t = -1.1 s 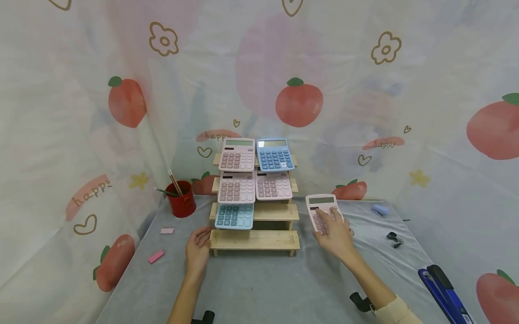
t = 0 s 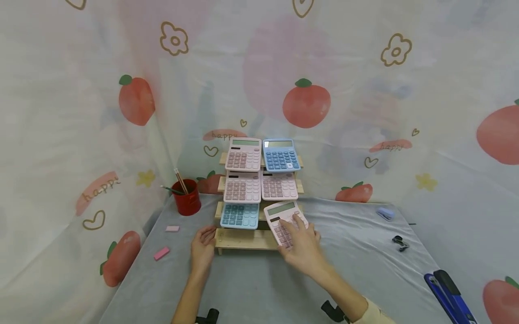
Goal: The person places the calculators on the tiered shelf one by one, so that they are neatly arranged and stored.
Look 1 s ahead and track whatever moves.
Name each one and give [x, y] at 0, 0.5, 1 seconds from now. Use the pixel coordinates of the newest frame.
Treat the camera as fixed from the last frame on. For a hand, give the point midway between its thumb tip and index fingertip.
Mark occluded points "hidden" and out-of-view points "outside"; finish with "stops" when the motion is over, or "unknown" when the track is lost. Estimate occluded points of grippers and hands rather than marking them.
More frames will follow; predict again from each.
pale pink calculator: [288, 224] [282, 217] [277, 213]
right hand: [281, 236] [270, 222] [273, 221]

